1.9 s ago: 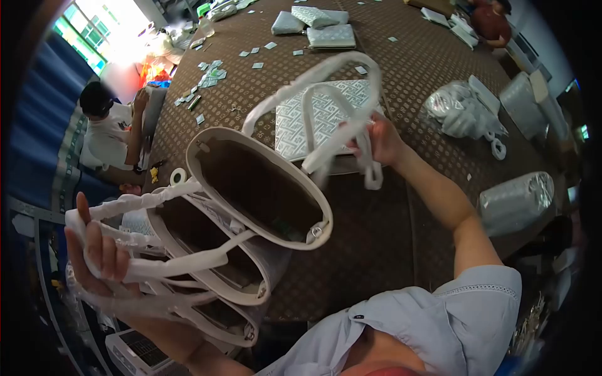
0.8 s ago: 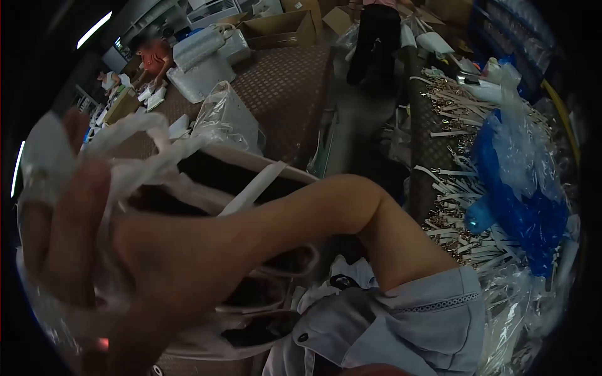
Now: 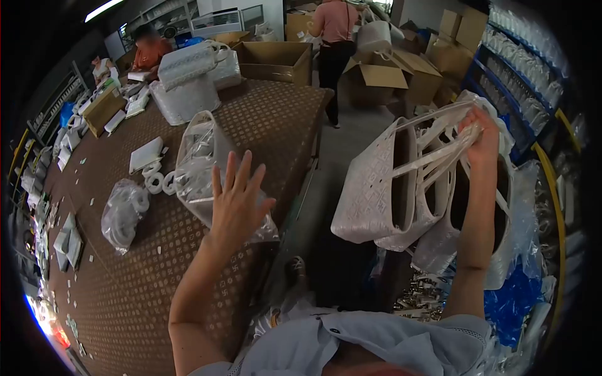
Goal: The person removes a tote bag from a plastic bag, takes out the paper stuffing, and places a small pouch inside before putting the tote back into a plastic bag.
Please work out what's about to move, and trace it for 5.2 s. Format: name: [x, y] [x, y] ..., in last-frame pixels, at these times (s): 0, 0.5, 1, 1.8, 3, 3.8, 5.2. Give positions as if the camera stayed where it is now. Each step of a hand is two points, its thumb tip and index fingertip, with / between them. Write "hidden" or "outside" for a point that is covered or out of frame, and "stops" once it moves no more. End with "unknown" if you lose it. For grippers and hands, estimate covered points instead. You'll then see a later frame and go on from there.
bunch of white tote bags: [419, 193] [368, 97] [351, 63] [353, 61] [347, 66] hidden hidden
white patterned tote bag: [202, 167] [202, 167] [202, 167] [202, 167] [202, 167] [202, 167] [184, 180]
clear plastic bag: [212, 193] [212, 193] [212, 193] [212, 193] [212, 193] [212, 193] [188, 340]
left hand: [273, 205]/[260, 172] [317, 169]/[322, 167] [297, 127]/[295, 129] [297, 98]/[294, 101] [309, 98]/[307, 101] [352, 133]/[349, 141] outside
right hand: [471, 107]/[470, 112] [424, 28]/[425, 32] [377, 13]/[379, 17] [362, 25]/[362, 27] [343, 31]/[343, 32] [302, 79]/[295, 80] [206, 164]/[193, 151]

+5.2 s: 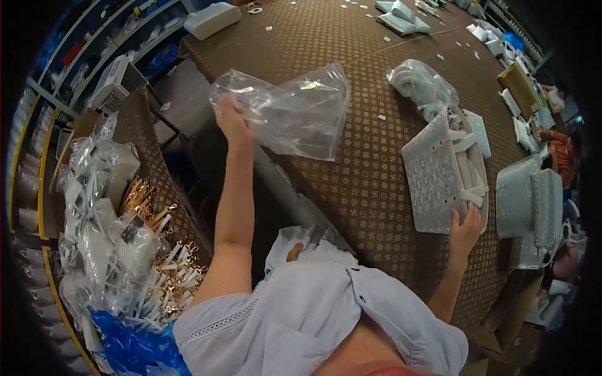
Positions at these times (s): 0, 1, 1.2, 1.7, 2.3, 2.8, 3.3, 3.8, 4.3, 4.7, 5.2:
white patterned tote bag: [444, 177] [442, 169] [438, 174] [397, 164] [382, 152] [395, 177] [409, 160] [408, 168] [418, 164] [400, 163] [389, 173]
clear plastic bag: [287, 111] [371, 140] [368, 83] stops
left hand: [223, 99]/[230, 99] [427, 145]/[427, 132] [443, 154]/[446, 144] [389, 167]/[386, 159] [359, 138]/[363, 131] [413, 113]/[406, 106] [432, 96]/[424, 94] [439, 82]/[432, 81] [399, 119]/[409, 125] [364, 134]/[377, 147] [364, 78]/[390, 79]
right hand: [449, 212]/[468, 202] [452, 191]/[462, 187] [462, 197]/[466, 196] [458, 160]/[449, 170] [485, 129]/[482, 127] [457, 140]/[456, 166] [460, 155]/[471, 150] [462, 158]/[473, 145] [400, 205]/[389, 193] [414, 140]/[424, 138] [401, 145]/[406, 144]

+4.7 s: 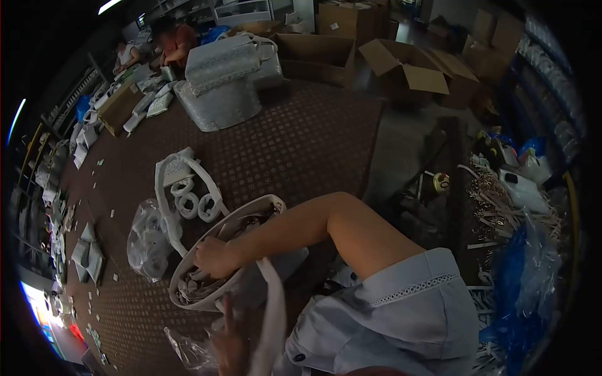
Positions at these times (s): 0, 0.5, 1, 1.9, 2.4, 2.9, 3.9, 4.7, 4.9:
white patterned tote bag: [235, 258] [244, 268] [238, 272] [234, 273] [231, 272] [231, 268] [227, 274] [242, 274] [242, 277]
white patterned pouch: hidden hidden [205, 138] [165, 133] stops
crumpled paper stuffing: [198, 282] [198, 282] [198, 282] [224, 286] [220, 286] [293, 64] [193, 203] [242, 173] [242, 173]
left hand: [237, 326]/[242, 311] [191, 352]/[177, 328] [216, 310]/[190, 296] [228, 316]/[213, 315] [223, 314]/[208, 314] [222, 312]/[211, 317] [226, 311]/[216, 317] [248, 325]/[242, 326] [248, 324]/[242, 328]
right hand: [214, 271]/[207, 259] [225, 281]/[220, 273] [155, 123]/[159, 123] [246, 287]/[226, 273] [235, 286]/[227, 283] [294, 64]/[299, 50] [185, 189]/[181, 178] [247, 279]/[247, 279] [240, 280]/[238, 284]

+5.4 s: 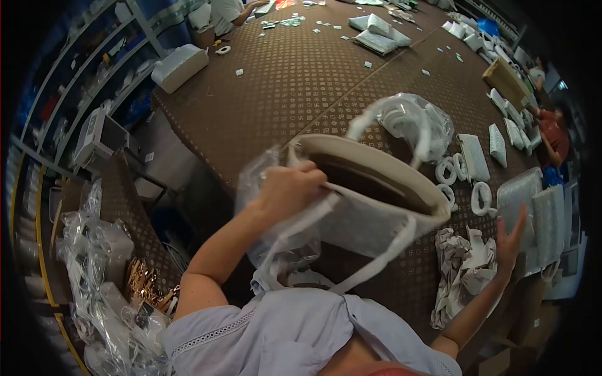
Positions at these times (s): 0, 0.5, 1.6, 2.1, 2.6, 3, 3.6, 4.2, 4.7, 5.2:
white patterned tote bag: [362, 197] [230, 67] [234, 71] stops
white patterned tote bag: [548, 226] [548, 226] [548, 226] [548, 226] [548, 226] [548, 226] [551, 227] [469, 304] [449, 270] [455, 269]
crumpled paper stuffing: [463, 273] [463, 273] [475, 279] [486, 297] [522, 315] [546, 307] hidden hidden hidden hidden
left hand: [319, 189]/[317, 183] [223, 66]/[218, 67] [472, 272]/[457, 266] [471, 310]/[475, 307] [497, 287]/[493, 280] [461, 276]/[458, 272] [466, 277]/[463, 269] [471, 295]/[479, 260] [444, 251]/[450, 222] [471, 252]/[480, 211]
right hand: [504, 218]/[523, 201] [439, 279]/[452, 273] [480, 286]/[491, 292] [490, 308]/[479, 301] [518, 321]/[518, 312] [536, 317]/[537, 323] [557, 262]/[557, 258] [554, 306]/[547, 294] [520, 281]/[524, 269] [506, 279]/[507, 264]

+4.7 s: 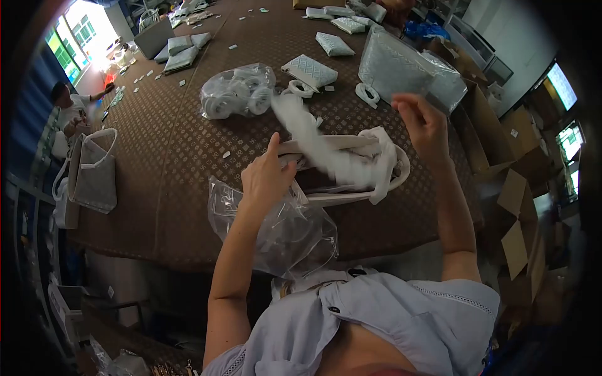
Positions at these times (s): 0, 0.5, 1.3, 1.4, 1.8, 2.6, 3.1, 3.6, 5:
white patterned tote bag: [339, 171] [330, 166] [332, 163] [327, 161] [325, 170] [321, 181] [311, 189] [342, 182] [353, 175]
crumpled paper stuffing: [334, 154] [334, 154] [334, 154] [334, 154] [312, 171] [474, 88] [531, 131] hidden hidden
crumpled paper stuffing: hidden hidden hidden hidden hidden [325, 185] [325, 185] [325, 185] [471, 93]
left hand: [289, 164]/[274, 138] [290, 143]/[270, 107] [271, 197]/[283, 185] [258, 174]/[265, 159] [305, 200]/[293, 197] [305, 216]/[292, 214] [302, 212]/[287, 213] [343, 212]/[335, 208] [337, 201]/[328, 191]
right hand: [392, 110]/[389, 97] [376, 125]/[363, 113] [371, 202]/[350, 208] [364, 244]/[353, 239] [334, 178]/[316, 154] [507, 101]/[494, 88] [536, 149]/[537, 155] [463, 102]/[456, 95] [526, 105]/[529, 109]

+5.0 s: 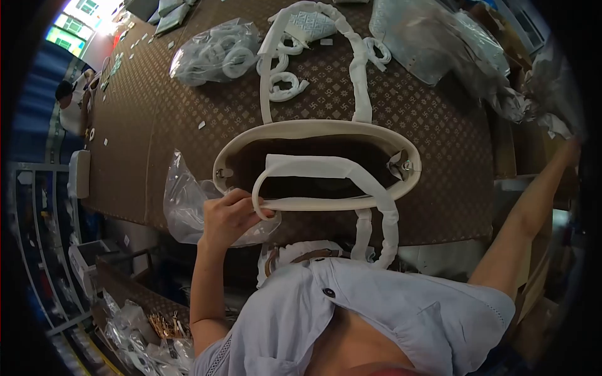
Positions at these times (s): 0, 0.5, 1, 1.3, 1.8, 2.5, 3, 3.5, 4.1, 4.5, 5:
clear plastic bag: [193, 207] [193, 207] [193, 207] [193, 207] [193, 207] [193, 207] [193, 207] [193, 207] [193, 207] [136, 184] [272, 192]
white patterned tote bag: [317, 166] [321, 183] [321, 171] [324, 163] [346, 185] [302, 190] [293, 198] [176, 174] [81, 150] [124, 123] [124, 123]
crumpled paper stuffing: [513, 80] [482, 123] [485, 124] [552, 126] [532, 129] hidden hidden hidden hidden hidden hidden
coiled white strap: hidden hidden hidden hidden hidden [403, 134] [347, 58] stops
left hand: [268, 214]/[257, 201] [272, 230]/[261, 217] [278, 215]/[259, 204] [283, 215]/[270, 204] [323, 247]/[322, 234] [257, 233]/[253, 227] [246, 249]/[242, 240] [122, 215]/[115, 209] [112, 216]/[114, 215] [151, 160]/[141, 135] [241, 163]/[240, 154]

